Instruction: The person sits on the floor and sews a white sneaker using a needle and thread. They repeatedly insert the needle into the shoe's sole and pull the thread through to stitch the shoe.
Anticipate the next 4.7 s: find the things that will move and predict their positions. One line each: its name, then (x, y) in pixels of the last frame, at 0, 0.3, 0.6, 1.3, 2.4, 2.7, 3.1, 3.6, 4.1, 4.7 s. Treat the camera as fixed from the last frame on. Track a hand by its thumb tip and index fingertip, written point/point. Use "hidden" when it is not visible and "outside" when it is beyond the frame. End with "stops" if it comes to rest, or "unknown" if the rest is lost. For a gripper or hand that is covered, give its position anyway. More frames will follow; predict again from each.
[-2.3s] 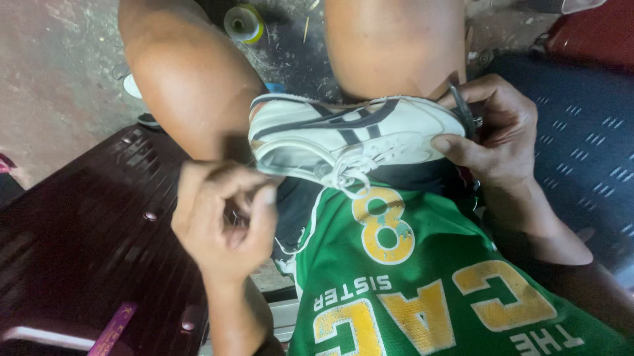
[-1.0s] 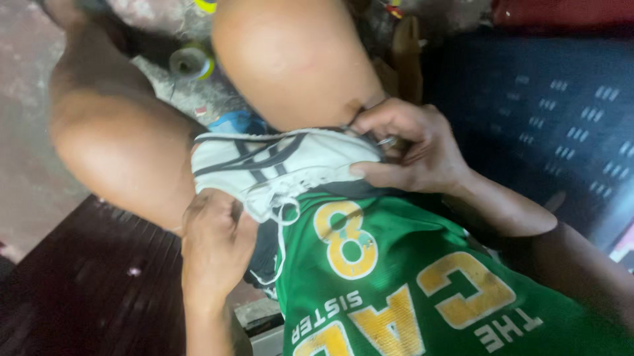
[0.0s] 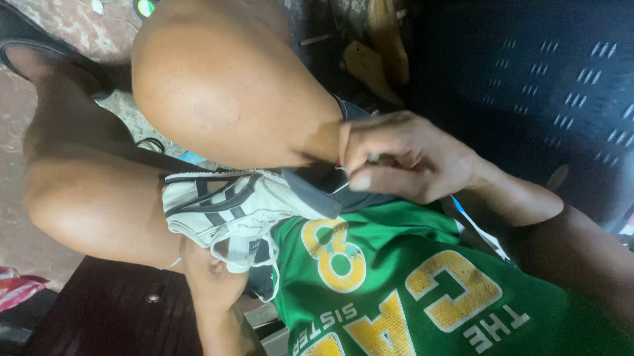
white sneaker with dark stripes: (243, 206) (242, 206) (247, 209) (234, 207) (221, 205) (215, 197) (219, 198) (215, 196) (220, 194) (242, 182)
sewing awl needle: (369, 158) (348, 122) (347, 121) hidden hidden hidden hidden hidden hidden hidden
white sewing thread: (340, 188) (336, 103) (177, 261) (343, 133) (329, 134) (329, 134) (329, 134) (329, 134) (329, 134) (149, 280)
left hand: (251, 230)/(242, 210) (259, 223)/(245, 198) (261, 233)/(249, 209) (265, 261)/(235, 201) (269, 253)/(235, 195) (293, 240)/(264, 204) (303, 213)/(292, 196) (299, 203)/(293, 188) (305, 207)/(295, 192) (114, 313)/(104, 310)
right hand: (349, 188)/(360, 185) (341, 156)/(343, 177) (333, 151)/(346, 174) (384, 106)/(356, 114) (328, 259)/(281, 247) (341, 238)/(303, 217) (340, 223)/(305, 194) (339, 218)/(305, 183) (337, 215)/(321, 197) (357, 137)/(333, 145)

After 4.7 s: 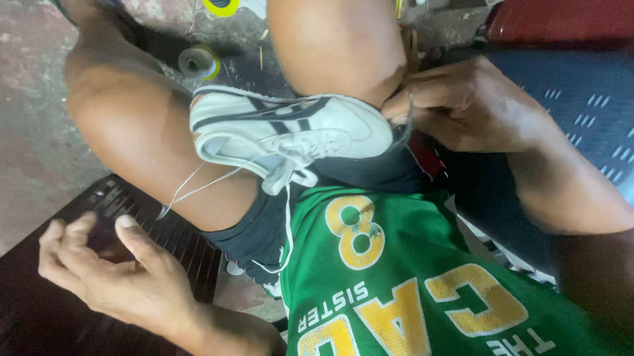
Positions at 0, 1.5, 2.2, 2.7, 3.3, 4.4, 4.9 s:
white sneaker with dark stripes: (292, 131) (283, 137) (280, 139) (274, 138) (272, 139) (267, 132) (275, 142)
sewing awl needle: hidden (395, 95) (382, 97) hidden hidden hidden (408, 110)
white sewing thread: (193, 188) hidden (402, 77) (402, 77) (402, 77) (398, 78) (400, 84)
left hand: (130, 227)/(117, 224) (284, 160)/(290, 145) (285, 160)/(294, 145) (281, 159)/(291, 143) (272, 153)/(280, 137) (264, 149)/(272, 133) (264, 164)/(273, 143)
right hand: (416, 107)/(393, 109) (405, 134)/(376, 101) (407, 130)/(375, 106) (402, 153)/(379, 123) (404, 132)/(382, 113) (391, 136)/(388, 111) (394, 132)/(437, 110)

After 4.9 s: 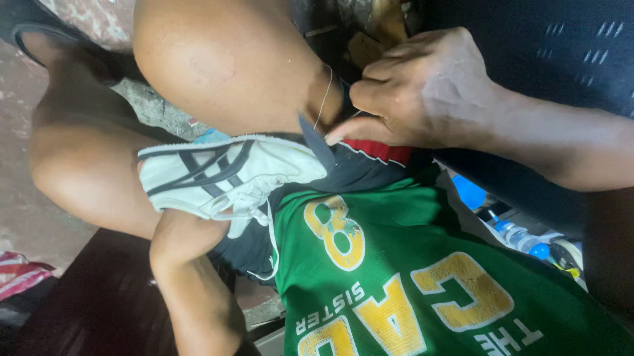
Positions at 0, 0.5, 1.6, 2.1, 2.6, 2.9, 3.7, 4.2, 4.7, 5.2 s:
white sneaker with dark stripes: (230, 176) (263, 163) (263, 163) (263, 163) (263, 163) (263, 163) (263, 163) (263, 163) (255, 182) (248, 189)
sewing awl needle: (349, 117) hidden (350, 131) (349, 149) (352, 163) (394, 107) (381, 140) (374, 159) (374, 138) (366, 143)
white sewing thread: (325, 97) (333, 99) (316, 137) (317, 131) (319, 129) (378, 157) (336, 152) (349, 150) (371, 132) (363, 126)
left hand: (232, 194)/(236, 172) (279, 218)/(253, 204) (210, 212)/(198, 182) (239, 191)/(226, 165) (254, 182)/(245, 164) (341, 192)/(337, 139) (368, 190)/(314, 94) (247, 215)/(204, 203) (262, 213)/(202, 216) (253, 222)/(252, 224)
right hand: (339, 144)/(382, 109) (367, 141)/(404, 114) (340, 185)/(322, 167) (350, 181)/(349, 189) (338, 199)/(342, 196) (401, 155)/(392, 165) (394, 126)/(378, 106) (389, 164)/(352, 135) (344, 175)/(340, 127) (343, 166)/(341, 130)

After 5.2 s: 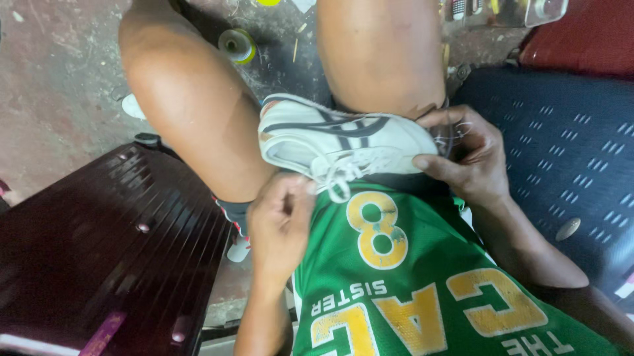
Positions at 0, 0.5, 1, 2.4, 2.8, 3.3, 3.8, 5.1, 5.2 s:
white sneaker with dark stripes: (347, 143) (351, 144) (357, 141) (359, 133) (360, 126) (334, 143) (330, 143) (370, 127) (358, 134)
sewing awl needle: (447, 148) (438, 150) (441, 153) (435, 165) (438, 163) (439, 169) (440, 175) (456, 111) (440, 124)
white sewing thread: (458, 131) (429, 149) (195, 182) (204, 178) (202, 173) (203, 170) (209, 173) (421, 101) (418, 102)
left hand: (310, 184)/(305, 185) (294, 172)/(286, 161) (162, 164)/(144, 171) (314, 159)/(301, 167) (312, 153)/(303, 162) (305, 153)/(303, 159) (314, 156)/(311, 146) (336, 187)/(344, 142) (355, 221)/(358, 161)
right hand: (416, 161)/(426, 130) (400, 173)/(407, 147) (407, 172)/(412, 146) (420, 198)/(404, 126) (436, 190)/(424, 133) (464, 138)/(469, 75) (428, 181)/(424, 143) (444, 131)/(445, 156) (435, 136)/(435, 160)

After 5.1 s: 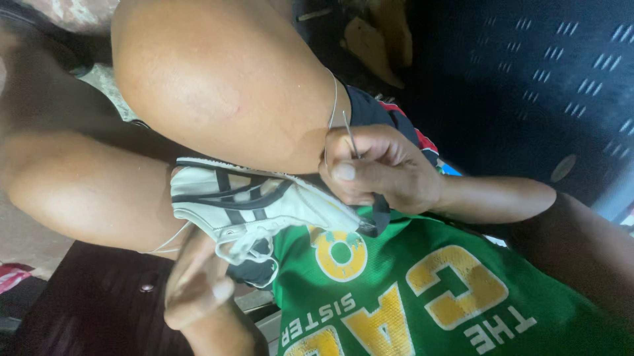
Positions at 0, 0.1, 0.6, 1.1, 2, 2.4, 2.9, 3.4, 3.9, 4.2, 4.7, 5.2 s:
white sneaker with dark stripes: (256, 203) (255, 203) (248, 205) (214, 207) (199, 206) (201, 199) (211, 198) (201, 188) (202, 194) (231, 197) (247, 181) (245, 183)
sewing awl needle: (351, 138) (336, 163) hidden hidden hidden hidden hidden hidden hidden hidden hidden hidden
white sewing thread: (332, 109) (329, 110) (350, 170) (147, 257) (147, 257) (147, 257) (147, 257) (147, 257) (147, 257) (198, 254) (172, 245) (208, 236)
left hand: (246, 277)/(250, 209) (294, 280)/(285, 204) (281, 271)/(248, 190) (264, 277)/(229, 200) (268, 258)/(235, 199) (269, 237)/(231, 186) (298, 224)/(273, 201) (295, 202)/(275, 199) (289, 220)/(276, 207) (151, 278)/(177, 274) (214, 239)/(168, 241) (170, 248)/(185, 254)
right hand: (341, 173)/(357, 191) (330, 186)/(347, 201) (385, 135)/(378, 137) (332, 260)/(302, 247) (330, 284)/(287, 269) (339, 265)/(292, 251) (347, 218)/(305, 201) (332, 225)/(299, 188) (336, 220)/(312, 204) (376, 160)/(322, 160) (374, 138)/(333, 147) (364, 149)/(334, 149)

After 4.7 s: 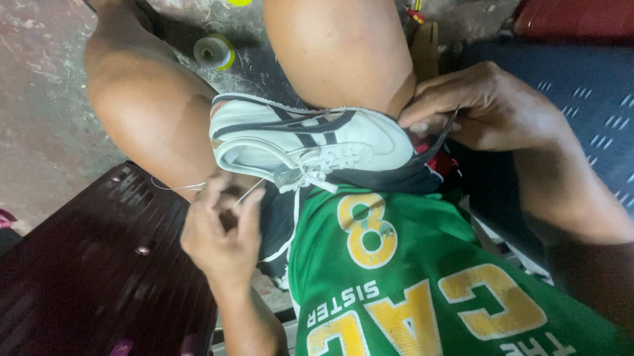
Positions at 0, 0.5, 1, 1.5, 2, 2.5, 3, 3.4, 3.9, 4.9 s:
white sneaker with dark stripes: (309, 140) (310, 139) (295, 154) (285, 160) (282, 163) (284, 165) (279, 160) (270, 150) (274, 157) (318, 118)
white sewing thread: (213, 188) (259, 182) (194, 187) (188, 189) (194, 187) (189, 188) (187, 186) (181, 183) (177, 190) (409, 122)
left hand: (257, 191)/(220, 177) (231, 175)/(241, 186) (292, 176)/(303, 156) (303, 179)/(307, 155) (307, 184)/(308, 166) (304, 183)/(306, 157) (300, 178)/(302, 160) (289, 170)/(296, 153) (276, 180)/(279, 156) (411, 126)/(403, 110)
right hand: (439, 126)/(404, 122) (428, 133)/(403, 126) (443, 152)/(412, 137) (426, 171)/(403, 143) (399, 175)/(391, 153) (420, 177)/(401, 151) (408, 164)/(390, 145) (402, 158)/(382, 138) (398, 145)/(416, 133) (422, 130)/(459, 114)

